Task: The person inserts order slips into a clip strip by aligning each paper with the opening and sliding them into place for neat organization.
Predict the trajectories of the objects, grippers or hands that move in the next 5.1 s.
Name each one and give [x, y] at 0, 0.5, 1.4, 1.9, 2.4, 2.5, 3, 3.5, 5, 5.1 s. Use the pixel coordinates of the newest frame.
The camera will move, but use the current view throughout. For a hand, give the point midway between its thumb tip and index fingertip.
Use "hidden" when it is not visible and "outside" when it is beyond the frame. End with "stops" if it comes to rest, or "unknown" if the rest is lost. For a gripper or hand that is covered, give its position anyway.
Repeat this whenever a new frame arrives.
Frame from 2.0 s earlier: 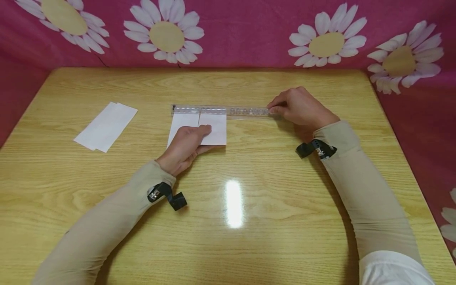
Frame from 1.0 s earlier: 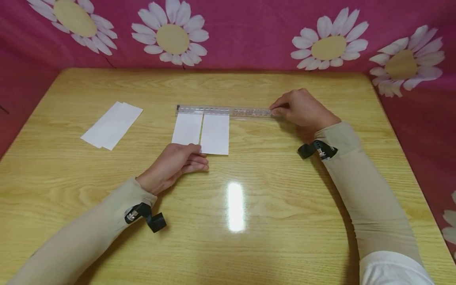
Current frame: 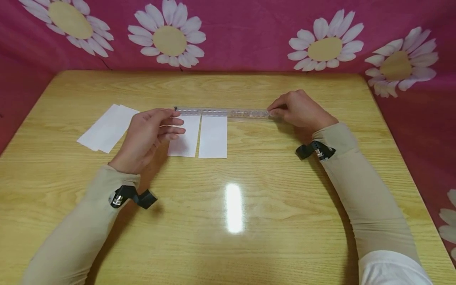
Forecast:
left hand: [181, 114] [165, 95] [131, 98] [124, 105] [122, 115] [121, 117] [120, 124] stops

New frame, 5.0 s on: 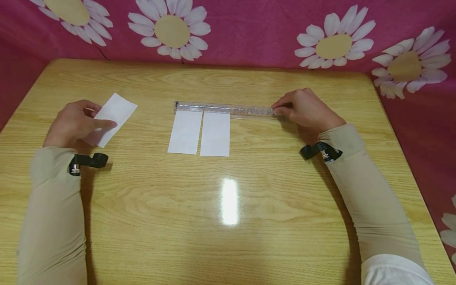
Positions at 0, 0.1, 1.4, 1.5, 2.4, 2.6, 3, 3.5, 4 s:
white paper order slip: [111, 120] [112, 119] [111, 110] [111, 108] [116, 106] [118, 106] [119, 106] [123, 104] [132, 97]
left hand: [117, 118] [117, 117] [113, 110] [113, 109] [119, 108] [121, 109] [123, 107] [129, 109] [139, 105]

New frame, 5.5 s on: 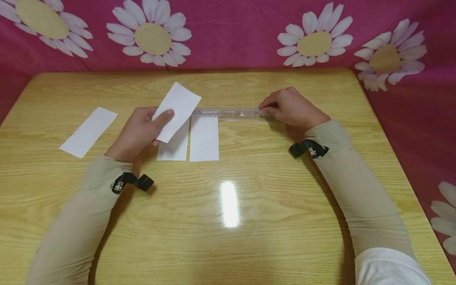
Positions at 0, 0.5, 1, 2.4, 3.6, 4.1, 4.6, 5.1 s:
white paper order slip: [174, 112] [200, 122] [218, 131] [252, 143] [261, 137] [264, 134] [264, 131] [264, 130]
left hand: [180, 116] [203, 124] [220, 135] [251, 146] [259, 142] [263, 139] [263, 137] [264, 135]

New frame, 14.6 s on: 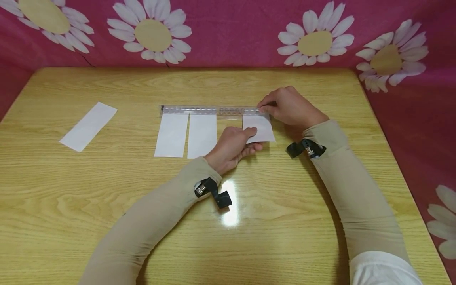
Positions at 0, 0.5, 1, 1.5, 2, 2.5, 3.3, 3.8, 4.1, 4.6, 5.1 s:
white paper order slip: [259, 127] [257, 127] [256, 126] [255, 127] [252, 127] [249, 126] [247, 127] [245, 127] [244, 128] stops
left hand: [261, 133] [259, 133] [259, 133] [258, 133] [255, 132] [252, 132] [249, 133] [248, 133] [247, 134] [245, 135] [243, 135]

